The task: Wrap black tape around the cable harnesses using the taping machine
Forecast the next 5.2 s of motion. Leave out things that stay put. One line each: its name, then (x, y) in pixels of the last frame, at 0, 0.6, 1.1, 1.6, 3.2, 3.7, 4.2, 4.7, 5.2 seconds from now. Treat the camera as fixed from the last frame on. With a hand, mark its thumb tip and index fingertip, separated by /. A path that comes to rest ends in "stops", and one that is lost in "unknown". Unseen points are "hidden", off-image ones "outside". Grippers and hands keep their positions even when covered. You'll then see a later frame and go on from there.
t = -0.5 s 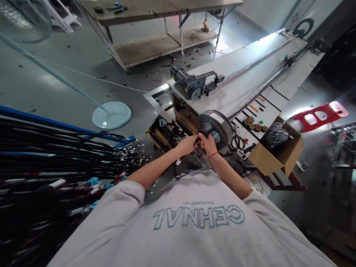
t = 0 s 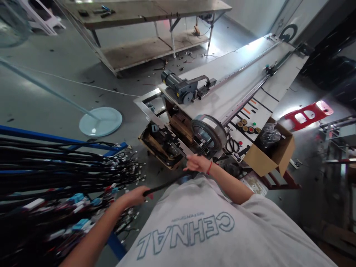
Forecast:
black cable harness with connectors: (166, 184) (187, 169) (178, 164) (161, 172) (157, 203) outside hidden hidden hidden
right hand: (188, 156)/(197, 163) (190, 170)/(187, 170) (205, 136)/(204, 134) (206, 127)/(207, 131) unknown

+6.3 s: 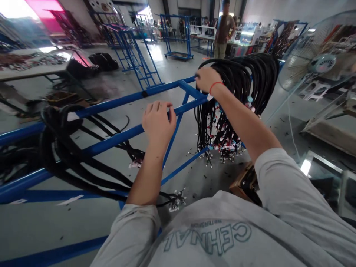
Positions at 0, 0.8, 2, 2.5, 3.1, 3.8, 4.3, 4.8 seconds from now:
black cable harness with connectors: (198, 77) (189, 147) (283, 211) (348, 234) (339, 237) (283, 205) (288, 214) (302, 226)
left hand: (177, 108)/(174, 108) (191, 122)/(192, 134) unknown
right hand: (193, 73)/(197, 80) (216, 199)/(219, 202) (318, 229)/(316, 242) outside outside (339, 238)/(329, 239) (353, 251)/(338, 253) unknown

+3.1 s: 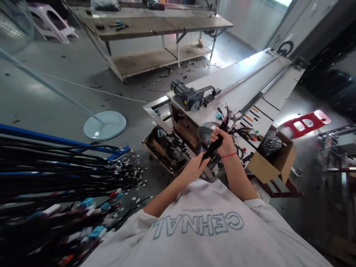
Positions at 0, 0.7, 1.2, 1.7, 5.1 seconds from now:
black cable harness with connectors: (209, 153) (189, 165) (195, 167) (201, 152) (201, 147)
left hand: (210, 161)/(207, 162) (185, 173)/(185, 174) (208, 157)/(208, 163) (202, 153)/(202, 151) (209, 147)/(206, 142)
right hand: (218, 124)/(222, 129) (206, 137)/(207, 142) (212, 137)/(213, 145) unknown

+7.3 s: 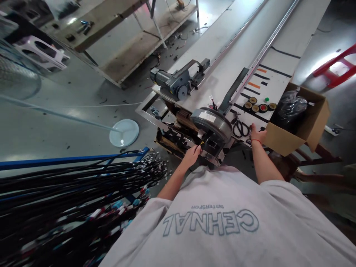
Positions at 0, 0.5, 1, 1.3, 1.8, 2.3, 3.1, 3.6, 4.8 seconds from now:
black cable harness with connectors: (201, 146) (198, 144) (200, 146) (198, 145) (199, 146) (192, 155) (195, 148) (200, 142) (197, 149)
left hand: (200, 146)/(201, 153) (198, 143)/(198, 151) (196, 148)/(197, 155) (193, 152)/(193, 158) (202, 149)/(200, 152) (184, 172)/(183, 175) (190, 163)/(189, 166) (196, 155)/(196, 156) (182, 172)/(183, 174)

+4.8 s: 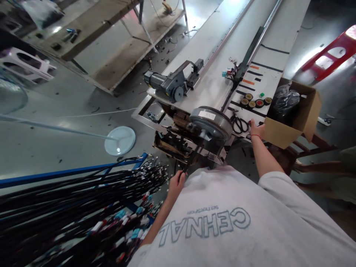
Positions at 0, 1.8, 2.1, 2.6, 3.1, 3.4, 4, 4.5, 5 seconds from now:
black cable harness with connectors: (197, 148) (201, 135) (206, 136) (195, 130) (195, 135) (204, 139) (205, 138) (204, 143) (204, 142)
black-handled scissors: (240, 124) hidden (236, 122) (218, 153) (248, 140) (241, 131) stops
left hand: (185, 173)/(186, 175) (200, 133)/(203, 139) (209, 138)/(204, 139) (196, 128)/(191, 126) (199, 135)/(200, 144) (202, 137)/(206, 134) (209, 138)/(209, 139) (204, 149)/(204, 154) (204, 152)/(202, 160)

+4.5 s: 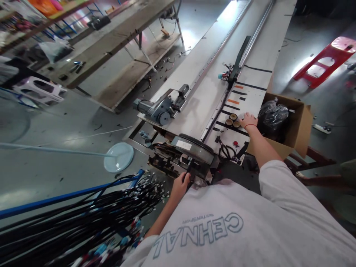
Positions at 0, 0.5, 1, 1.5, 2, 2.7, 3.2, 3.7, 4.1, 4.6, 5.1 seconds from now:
black cable harness with connectors: (190, 166) (189, 166) (183, 160) (186, 160) (186, 160) (183, 160) (186, 160) (188, 162) (192, 158) (190, 162) (189, 164)
left hand: (189, 174)/(190, 178) (187, 178)/(188, 185) (182, 166)/(183, 174) (181, 165)/(184, 171) (182, 163)/(186, 169) (186, 161)/(189, 165) (187, 162)/(190, 165) (189, 167)/(190, 165) (187, 185)/(187, 187) (184, 190)/(182, 197) (183, 191)/(183, 195)
right hand: (240, 119)/(245, 114) (240, 119)/(245, 114) (210, 153)/(205, 147) (191, 162)/(190, 161) (191, 162)/(190, 160) (180, 160)/(181, 156) (183, 160)/(181, 160) (181, 160)/(185, 165) (236, 138)/(243, 139) (239, 137)/(249, 142) (240, 137)/(249, 142)

